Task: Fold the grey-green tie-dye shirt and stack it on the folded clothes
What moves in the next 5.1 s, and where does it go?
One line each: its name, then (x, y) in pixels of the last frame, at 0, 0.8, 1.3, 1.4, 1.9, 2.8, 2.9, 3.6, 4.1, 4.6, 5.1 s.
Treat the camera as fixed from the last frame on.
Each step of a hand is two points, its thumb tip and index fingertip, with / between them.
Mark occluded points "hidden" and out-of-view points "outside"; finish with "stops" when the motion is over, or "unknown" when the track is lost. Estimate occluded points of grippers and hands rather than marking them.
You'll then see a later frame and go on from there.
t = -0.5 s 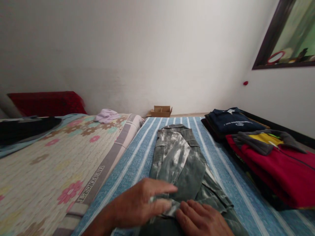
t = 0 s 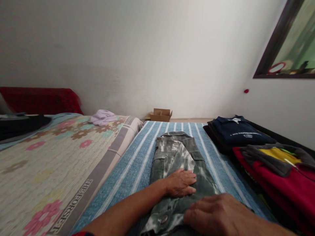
grey-green tie-dye shirt: (180, 167) (181, 152) (179, 153) (179, 153) (177, 153) (177, 153) (177, 153) (178, 156) (178, 153) (179, 154) (178, 127)
left hand: (196, 194)/(198, 185) (159, 136)/(166, 140) (162, 144)/(164, 141) (162, 144)/(164, 141) (162, 143)/(162, 142) (161, 134)/(159, 135) (160, 136)/(157, 136) (178, 143)/(175, 137) (169, 136)/(167, 132) (166, 135)/(163, 135) (165, 118)/(162, 112)

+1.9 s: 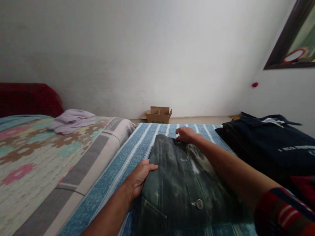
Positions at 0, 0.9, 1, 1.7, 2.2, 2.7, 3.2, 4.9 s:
grey-green tie-dye shirt: (186, 178) (186, 175) (186, 176) (187, 182) (187, 176) (189, 177) (194, 140) outside
left hand: (161, 168)/(161, 164) (158, 147)/(156, 149) (158, 150)/(153, 150) (187, 161)/(180, 150) (171, 149)/(168, 142) (168, 148)/(163, 147) (166, 127)/(159, 113) (182, 164)/(172, 167)
right hand: (177, 139)/(176, 135) (204, 145)/(204, 147) (206, 148)/(206, 151) (186, 156)/(187, 146) (197, 147)/(199, 142) (201, 147)/(206, 148) (229, 127)/(228, 118) unknown

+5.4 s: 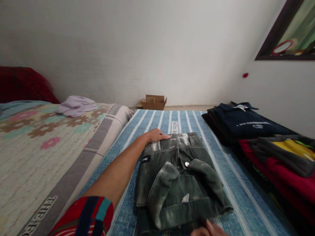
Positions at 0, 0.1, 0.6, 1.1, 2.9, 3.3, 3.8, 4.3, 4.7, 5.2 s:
grey-green tie-dye shirt: (180, 177) (179, 176) (180, 177) (179, 180) (186, 179) (187, 175) (186, 180) stops
left hand: (171, 137)/(163, 142) (171, 137)/(164, 142) (172, 139)/(164, 142) (166, 142)/(156, 145) (189, 215)/(193, 204) (187, 196)/(184, 179) (189, 197)/(184, 180) (192, 195)/(183, 173) (193, 187)/(187, 169) (191, 187)/(183, 165)

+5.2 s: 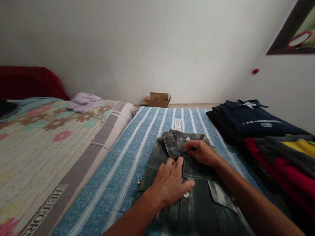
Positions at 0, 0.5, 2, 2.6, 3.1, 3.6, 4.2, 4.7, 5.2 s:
grey-green tie-dye shirt: (188, 174) (188, 175) (189, 171) (184, 170) (182, 173) (185, 177) stops
left hand: (192, 183)/(184, 162) (193, 182)/(186, 169) (190, 179)/(185, 162) (188, 172)/(183, 166) (186, 144)/(189, 142) (189, 148)/(191, 149) (187, 153)/(190, 150) (189, 150)/(192, 149) (187, 154)/(192, 150)
right hand: (191, 153)/(184, 153) (189, 153)/(185, 154) (198, 158)/(195, 159) (191, 158)/(189, 157) (190, 158)/(187, 155) (201, 150)/(195, 150) (194, 144)/(196, 141) (195, 144)/(198, 143) (200, 144)/(196, 141)

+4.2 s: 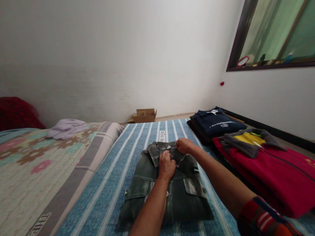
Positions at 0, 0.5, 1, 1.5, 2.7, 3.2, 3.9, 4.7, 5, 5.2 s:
left hand: (170, 161)/(173, 157) (172, 158)/(175, 157) (171, 162)/(174, 157) (171, 163)/(174, 156) (171, 162)/(174, 155) (173, 156)/(175, 155) (171, 159)/(175, 154) (170, 161)/(174, 155) (170, 163)/(174, 154) (169, 171)/(168, 161)
right hand: (176, 152)/(178, 149) (177, 151)/(180, 151) (180, 151)/(177, 149) (178, 162)/(178, 161) (175, 171)/(176, 169) (175, 171)/(176, 169) (175, 170)/(176, 168) (176, 170)/(177, 170) stops

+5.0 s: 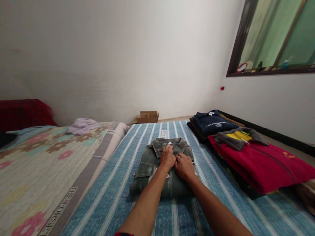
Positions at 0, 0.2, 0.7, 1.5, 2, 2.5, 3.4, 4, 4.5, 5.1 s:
left hand: (170, 155)/(173, 148) (169, 161)/(168, 154) (172, 167)/(167, 161) (173, 169)/(174, 162) (174, 169)/(173, 162) (174, 169)/(172, 163) (165, 176)/(162, 168) (156, 178)/(159, 172) (161, 201)/(165, 185) (159, 201)/(166, 183)
right hand: (176, 160)/(175, 161) (176, 161)/(175, 162) (176, 162)/(176, 163) (177, 162)/(176, 163) (176, 162)/(176, 162) (176, 162)/(176, 163) (170, 165)/(170, 165) (183, 177)/(180, 174) (172, 197)/(168, 184) (171, 194)/(166, 182)

